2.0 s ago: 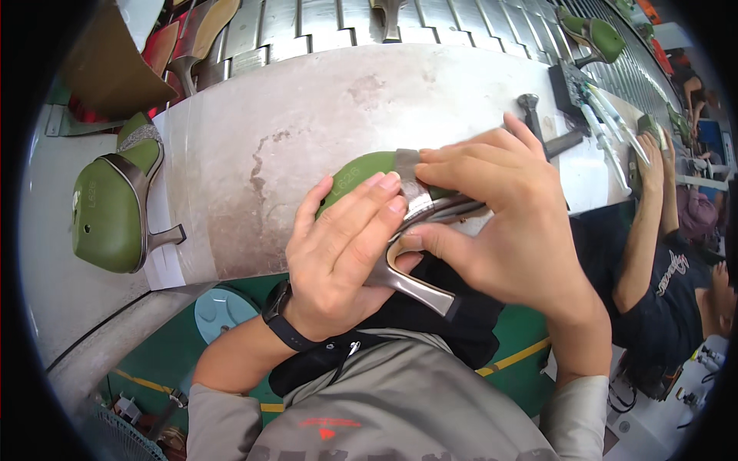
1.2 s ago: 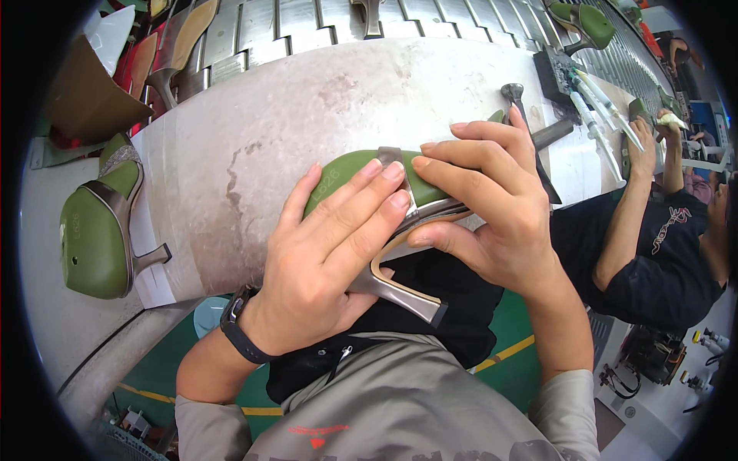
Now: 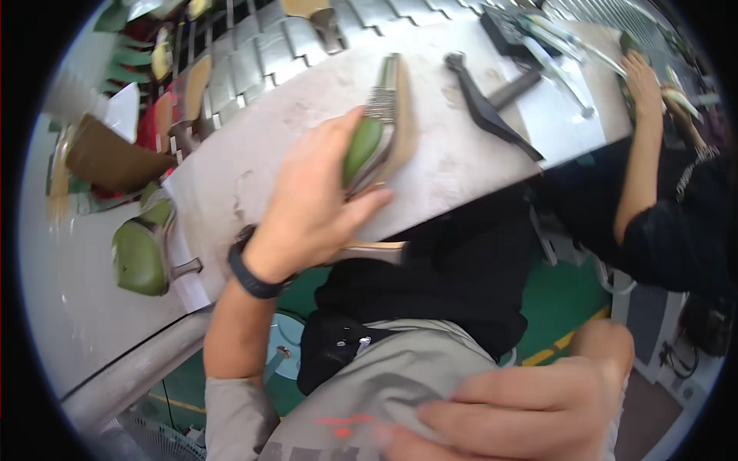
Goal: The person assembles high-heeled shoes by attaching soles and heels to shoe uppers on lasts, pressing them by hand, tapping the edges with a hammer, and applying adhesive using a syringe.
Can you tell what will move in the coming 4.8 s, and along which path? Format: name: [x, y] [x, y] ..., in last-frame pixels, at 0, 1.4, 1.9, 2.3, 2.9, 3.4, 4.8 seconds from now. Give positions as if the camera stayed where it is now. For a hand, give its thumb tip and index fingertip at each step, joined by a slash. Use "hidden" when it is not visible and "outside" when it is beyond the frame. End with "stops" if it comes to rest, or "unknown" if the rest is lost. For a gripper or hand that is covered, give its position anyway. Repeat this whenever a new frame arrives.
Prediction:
green-lasted high-heeled shoe with rhinestone strap: [363, 156] [368, 159] [338, 177] [333, 168] [342, 164] [357, 141] [356, 170]
dark cobbler's hammer: [484, 109] [475, 134] [468, 151] [464, 160] [452, 141] [424, 91] [458, 150]
left hand: [373, 188]/[356, 105] [385, 222]/[369, 106] [355, 154]/[348, 105] [357, 161]/[347, 107] [358, 181]/[345, 108] [384, 204]/[335, 86] [374, 215]/[336, 96]
right hand: [397, 448]/[378, 440] [422, 146]/[418, 106] [448, 141]/[424, 130] [443, 160]/[425, 144] [402, 177]/[394, 132] [392, 139]/[390, 98] [422, 181]/[418, 145]

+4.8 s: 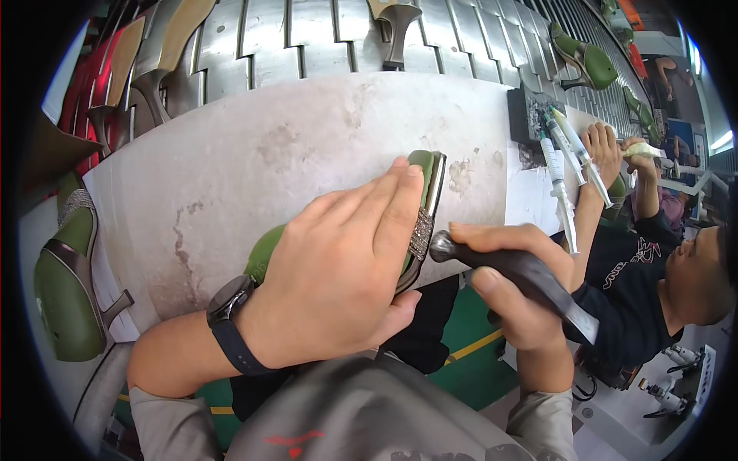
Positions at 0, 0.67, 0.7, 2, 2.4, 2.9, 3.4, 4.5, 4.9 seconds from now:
green-lasted high-heeled shoe with rhinestone strap: [406, 248] [395, 252] [395, 254] [364, 258] [362, 258] [355, 256] [380, 244] [279, 382] [286, 402]
dark cobbler's hammer: [519, 274] [485, 341] [484, 344] [391, 383] [396, 380] [386, 392] [527, 252] outside outside
left hand: [396, 288]/[424, 159] [382, 298]/[398, 171] [382, 298]/[399, 171] [325, 314]/[349, 210] [328, 320]/[350, 212] [328, 316]/[346, 205] [377, 270]/[384, 162] [457, 378]/[545, 375] [391, 435]/outside
right hand: [469, 280]/[472, 241] [427, 331]/[445, 295] [424, 334]/[443, 297] [348, 368]/[353, 343] [358, 359]/[372, 337] [344, 362]/[346, 347] [473, 237]/[471, 211] outside outside

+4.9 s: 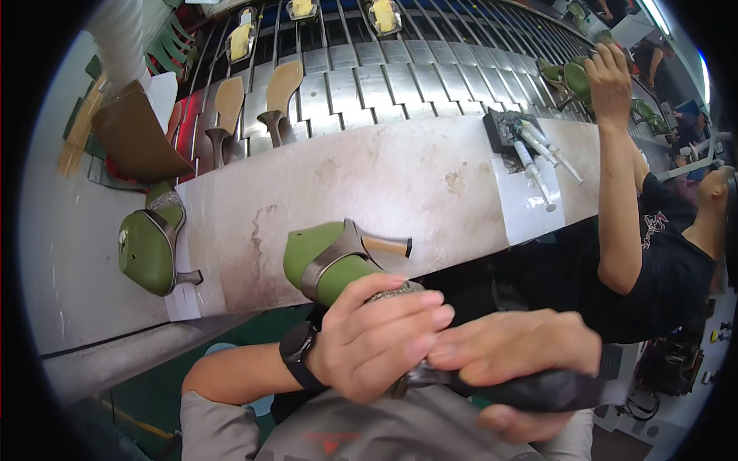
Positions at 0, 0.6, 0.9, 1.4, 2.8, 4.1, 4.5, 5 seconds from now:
green-lasted high-heeled shoe with rhinestone strap: [340, 267] [321, 228] [321, 227] [318, 226] [324, 235] [332, 238] [318, 235] [316, 233]
dark cobbler's hammer: [536, 390] [435, 302] [428, 273] [408, 326] [389, 195] [351, 161] [358, 162] [384, 199]
left hand: [419, 340]/[422, 333] [371, 291]/[348, 264] [360, 285]/[356, 271] [359, 286]/[356, 271] [358, 306]/[355, 289] [366, 309]/[362, 288] [357, 296]/[351, 282] [352, 290]/[347, 277]
right hand: [463, 407]/[464, 362] [419, 310]/[414, 287] [411, 292]/[408, 266] [383, 338]/[380, 308] [371, 229]/[367, 209] [342, 187]/[354, 192] [336, 177]/[344, 185] [353, 202]/[358, 206]

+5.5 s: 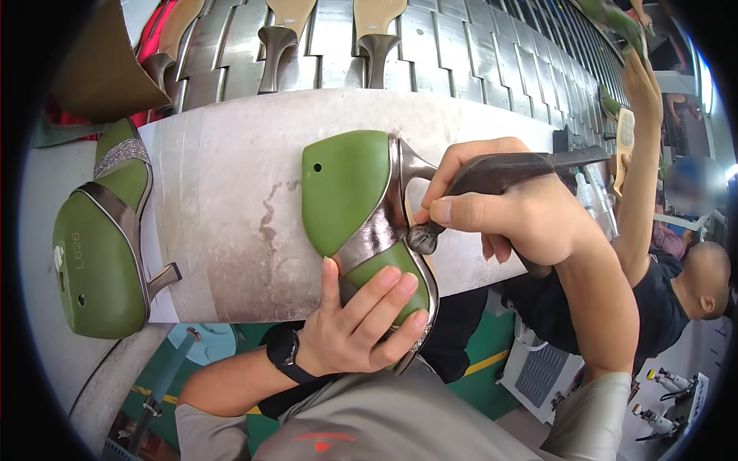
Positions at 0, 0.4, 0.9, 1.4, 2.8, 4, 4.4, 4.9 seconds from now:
green-lasted high-heeled shoe with rhinestone strap: [369, 230] [367, 226] [353, 219] [350, 217] [360, 234] [351, 230] stops
dark cobbler's hammer: [498, 175] [517, 295] [510, 305] [473, 382] [490, 230] [490, 230] [490, 230] [475, 234]
adhesive syringe with green tip: [586, 194] [586, 194] [586, 194] [586, 194] [470, 338] [513, 310] [588, 199] [578, 188]
left hand: [407, 320]/[420, 309] [401, 309]/[416, 304] [386, 300]/[401, 295] [387, 302]/[401, 294] [395, 318]/[404, 307] [393, 320]/[391, 305] stops
right hand: [437, 205]/[438, 210] [491, 285]/[481, 265] [474, 308]/[477, 275] [425, 371]/[434, 344] [484, 446]/[476, 353] [550, 387]/[516, 293] [614, 203]/[583, 173] [488, 244]/[485, 202]

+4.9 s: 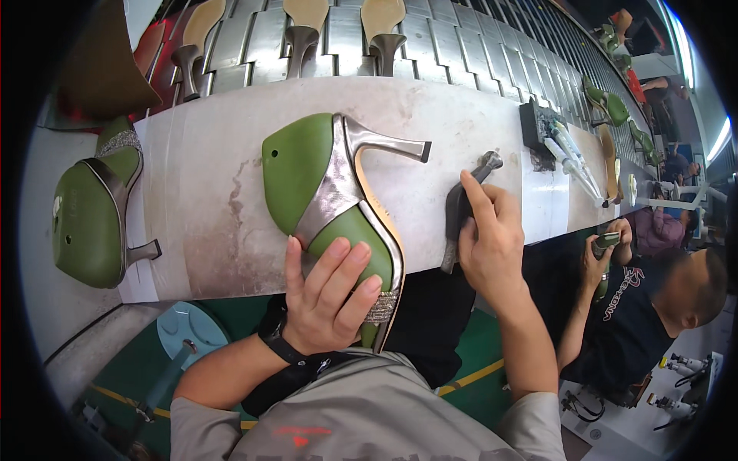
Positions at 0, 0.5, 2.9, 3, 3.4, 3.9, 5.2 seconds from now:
green-lasted high-heeled shoe with rhinestone strap: [332, 207] [331, 212] outside outside outside stops
dark cobbler's hammer: [459, 205] [470, 302] [420, 187] stops
tan sole with metallic heel: [384, 25] [384, 25] [384, 25] [384, 25] [387, 16] outside [302, 162]
shoe upper on last with yellow underside: hidden hidden outside outside outside outside [187, 142]
left hand: [384, 299]/[371, 275] [372, 299]/[375, 283] [312, 267]/[306, 238] [316, 269]/[311, 241] [314, 276]/[309, 251] [268, 269]/[258, 250] [198, 168]/[156, 127]
right hand: [475, 221]/[468, 176] [457, 328]/[444, 288] outside outside [390, 54]/[394, 50] outside [314, 173]/[290, 177]

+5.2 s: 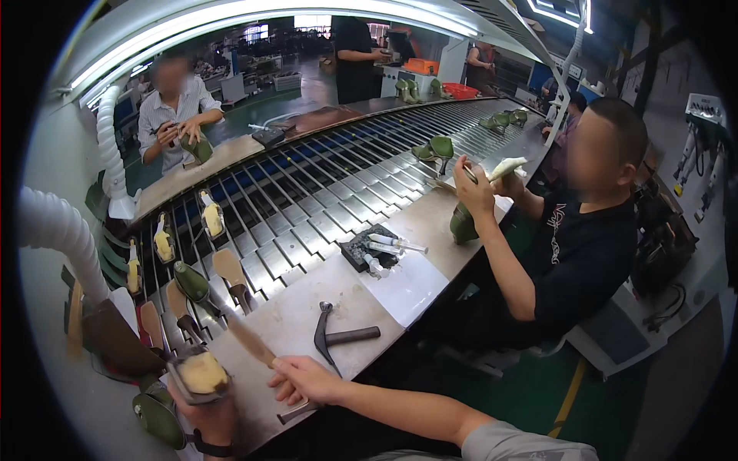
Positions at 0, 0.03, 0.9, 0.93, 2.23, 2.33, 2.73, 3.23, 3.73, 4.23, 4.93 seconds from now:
tan sole with metallic heel: [261, 352] [269, 345] [330, 360] [327, 359] [251, 418] [256, 419] [259, 422] [261, 434] [253, 409] [256, 359] [247, 446]
shoe upper on last with yellow underside: [202, 376] [187, 374] [289, 361] [289, 362] [315, 376] [319, 382] [323, 394] [319, 414] [331, 370] [341, 360] [332, 430]
left hand: [218, 374]/[187, 360] [216, 377]/[188, 362] [199, 348]/[203, 314] [194, 346]/[200, 313] [190, 413]/[230, 366] [216, 427]/[232, 370] [243, 437]/[233, 378] [225, 420]/[227, 391] [182, 378]/[235, 356] [195, 322]/[233, 300] [185, 417]/[213, 403]
right hand: [275, 356]/[269, 365] [281, 352]/[275, 360] [336, 366]/[323, 368] [335, 369]/[321, 371] [283, 427]/[276, 438] [284, 428]/[276, 439] [282, 434]/[273, 443] [285, 444]/[287, 455] [280, 414]/[273, 427] [277, 341]/[267, 360] outside/[276, 454]

